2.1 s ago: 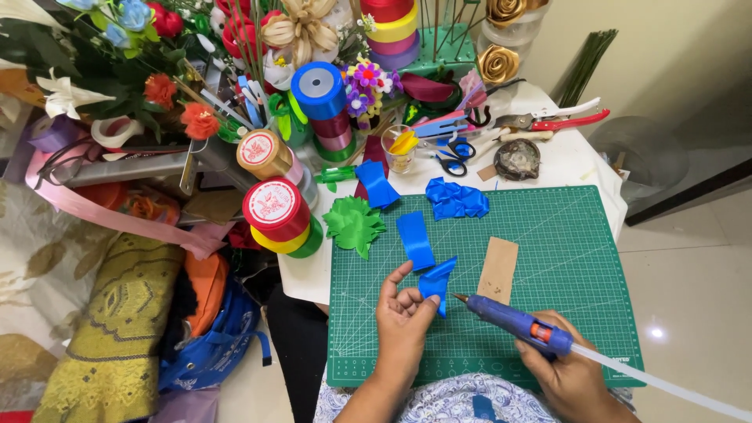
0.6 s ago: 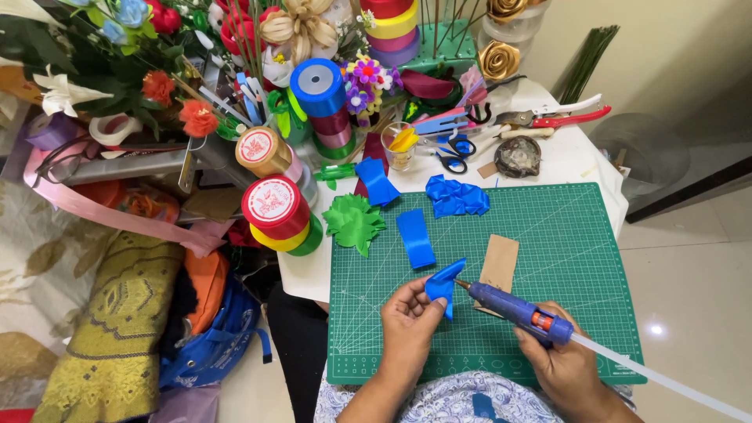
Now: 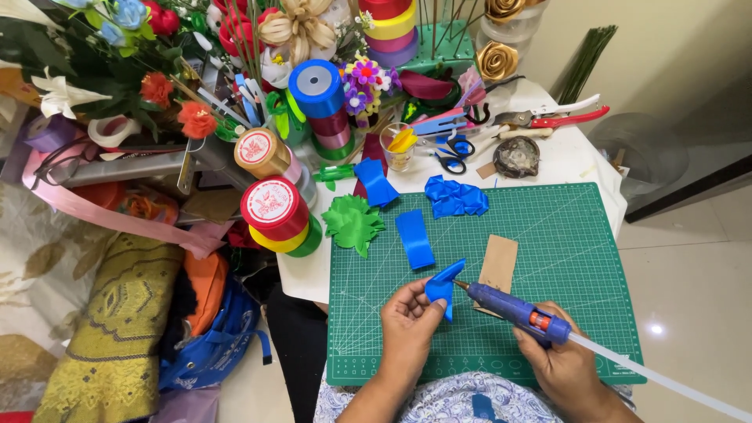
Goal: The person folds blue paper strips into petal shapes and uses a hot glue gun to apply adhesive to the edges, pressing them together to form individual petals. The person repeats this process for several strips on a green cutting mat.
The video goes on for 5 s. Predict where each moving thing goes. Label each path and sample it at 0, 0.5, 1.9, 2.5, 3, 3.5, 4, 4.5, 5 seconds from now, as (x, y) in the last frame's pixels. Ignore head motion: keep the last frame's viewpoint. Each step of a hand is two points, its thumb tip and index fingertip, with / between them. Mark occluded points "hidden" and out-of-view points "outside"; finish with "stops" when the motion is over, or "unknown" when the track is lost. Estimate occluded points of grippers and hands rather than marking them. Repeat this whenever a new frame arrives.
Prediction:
blue hot glue gun: (523, 315) (523, 315) (556, 256) stops
folded blue ribbon petal: (443, 286) (443, 286) (485, 254) (452, 267) (450, 279) (448, 276) (450, 279) (453, 281) (458, 288)
left hand: (443, 302)/(438, 280) (443, 301)/(438, 283) (487, 266)/(473, 249) (454, 282)/(435, 255) (454, 295)/(436, 269) (451, 294)/(430, 265) (452, 298)/(432, 265) (461, 300)/(434, 264) (458, 305)/(427, 261)
right hand: (519, 333)/(524, 317) (519, 332)/(524, 319) (552, 275)/(561, 268) (569, 337)/(586, 317) (468, 317)/(465, 305) (467, 303)/(464, 298) (465, 300)/(468, 304) (465, 298)/(470, 305) (469, 305)/(470, 308)

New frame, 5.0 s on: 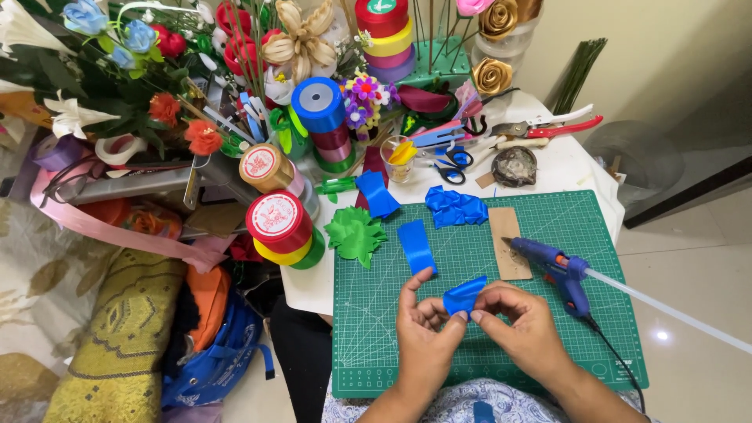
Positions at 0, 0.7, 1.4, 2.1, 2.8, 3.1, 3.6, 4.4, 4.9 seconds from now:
folded blue ribbon petal: (463, 296) (466, 299) (468, 301) (474, 314) (469, 330) (466, 328) stops
left hand: (464, 313)/(431, 271) (466, 313)/(435, 271) (467, 315)/(439, 270) (473, 316)/(452, 278) (466, 310)/(444, 276) (461, 307)/(438, 273) (459, 304)/(436, 275) (458, 299)/(429, 270) (465, 306)/(434, 270)
right hand: (474, 313)/(475, 316) (474, 312)/(482, 321) (476, 311)/(482, 321) (488, 302)/(489, 287) (478, 315)/(479, 300) (480, 317)/(478, 297) (489, 314)/(475, 300) (475, 316)/(468, 311) (469, 313)/(469, 320)

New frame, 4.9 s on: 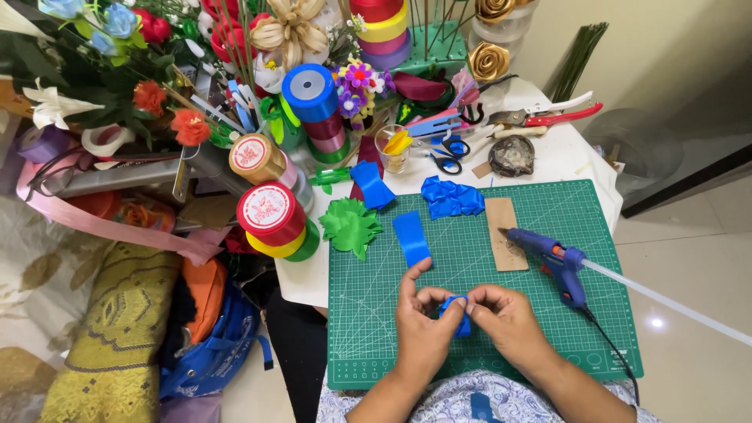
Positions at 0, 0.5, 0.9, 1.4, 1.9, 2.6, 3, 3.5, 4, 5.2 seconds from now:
folded blue ribbon petal: (458, 315) (459, 313) (459, 313) (460, 313) (457, 312) (464, 290) (466, 295) (465, 289) (463, 291) (443, 181)
left hand: (461, 298)/(430, 261) (461, 296)/(426, 259) (463, 297)/(428, 260) (463, 298)/(428, 261) (456, 293)/(421, 259) (473, 304)/(434, 262) (468, 309)/(435, 261) (464, 304)/(433, 262) (454, 299)/(428, 261) (389, 283)/(363, 259)
right hand: (465, 304)/(466, 311) (468, 303)/(467, 308) (466, 304)/(467, 310) (467, 305)/(468, 312) (473, 311)/(465, 314) (473, 302)/(478, 310) (473, 308)/(470, 312) (469, 301)/(478, 311) (473, 299)/(474, 301) (436, 248)/(429, 234)

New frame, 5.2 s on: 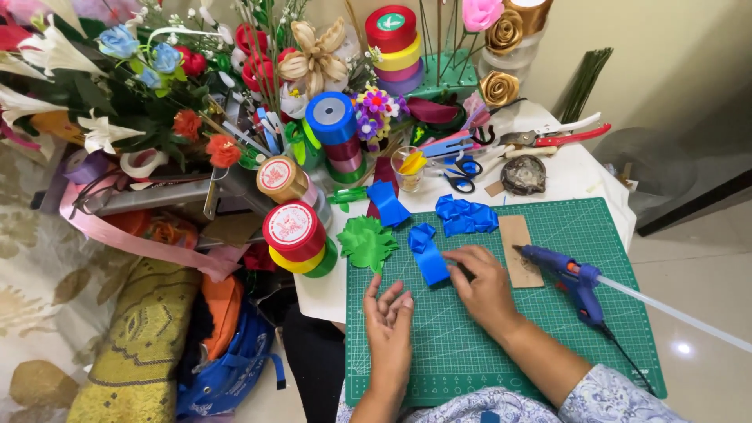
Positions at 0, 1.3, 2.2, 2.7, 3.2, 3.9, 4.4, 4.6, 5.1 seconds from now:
blue hot glue gun: (565, 271) (565, 271) (565, 271) (566, 270) (561, 330) (551, 324) stops
blue ribbon strip: (430, 263) (432, 262) (469, 320) (464, 316) (469, 318) (477, 323) stops
left hand: (404, 300)/(379, 276) (434, 305)/(426, 283) (457, 314)/(438, 298) (455, 315)/(457, 302) (466, 325)/(452, 294) (472, 331)/(461, 302) stops
right hand: (450, 266)/(443, 253) (439, 276)/(442, 250) (541, 345)/(544, 326) (562, 289)/(566, 279) (549, 346)/(548, 326) (542, 340)/(547, 325) (545, 339)/(550, 326) (544, 340)/(553, 322) (544, 340)/(554, 321)

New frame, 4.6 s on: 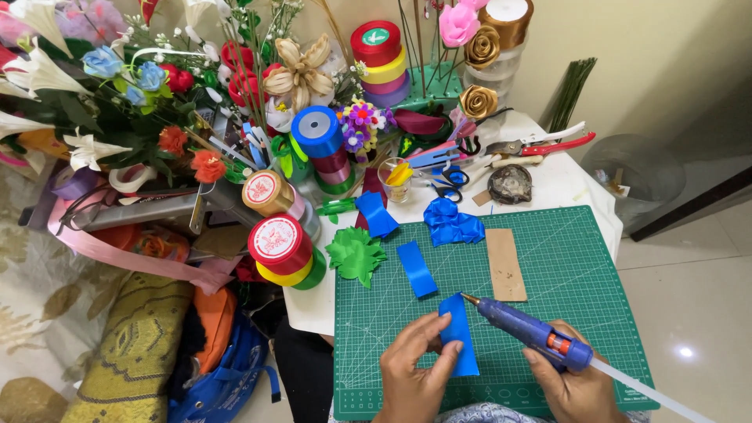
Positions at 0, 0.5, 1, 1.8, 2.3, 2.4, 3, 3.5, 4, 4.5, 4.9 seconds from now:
blue hot glue gun: (536, 335) (536, 335) (536, 335) (536, 334) (535, 332) (537, 333) (534, 334) (547, 340) (520, 363) stops
blue ribbon strip: (458, 336) (459, 336) (459, 336) (461, 337) (461, 337) (460, 337) (460, 337) (439, 327) (410, 310) stops
left hand: (456, 344)/(446, 316) (456, 344)/(446, 316) (457, 345)/(447, 317) (458, 344)/(447, 316) (457, 345)/(448, 316) (458, 346)/(449, 318) (458, 346)/(447, 317) (440, 336)/(420, 307) (420, 329)/(390, 297) stops
right hand: (531, 351)/(540, 332) (530, 351)/(541, 331) (528, 353)/(536, 335) (531, 351)/(543, 328) (531, 352)/(544, 327) (532, 353)/(548, 328) (530, 353)/(542, 328) (540, 357)/(544, 344) (515, 379)/(513, 362) (513, 375)/(513, 367) (512, 374)/(513, 368)

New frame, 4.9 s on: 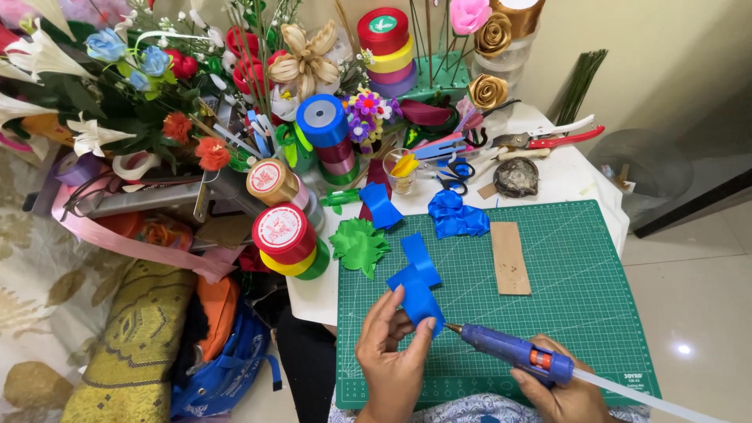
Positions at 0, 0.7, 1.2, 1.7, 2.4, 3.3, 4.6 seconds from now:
blue hot glue gun: (519, 352) (515, 347) (546, 272) stops
blue ribbon strip: (417, 301) (417, 301) (432, 312) (454, 338) (485, 321) (448, 313) (455, 324)
left hand: (429, 322)/(399, 291) (428, 322)/(396, 289) (433, 320)/(413, 286) (454, 345)/(448, 326) (437, 317)/(463, 313) (449, 319)/(458, 318) (468, 338)/(439, 289)
right hand: (514, 366)/(516, 360) (512, 363)/(525, 364) (544, 286)/(554, 283) (560, 347)/(563, 334) (488, 330)/(490, 321) (470, 329)/(477, 329) (472, 334)/(476, 334)

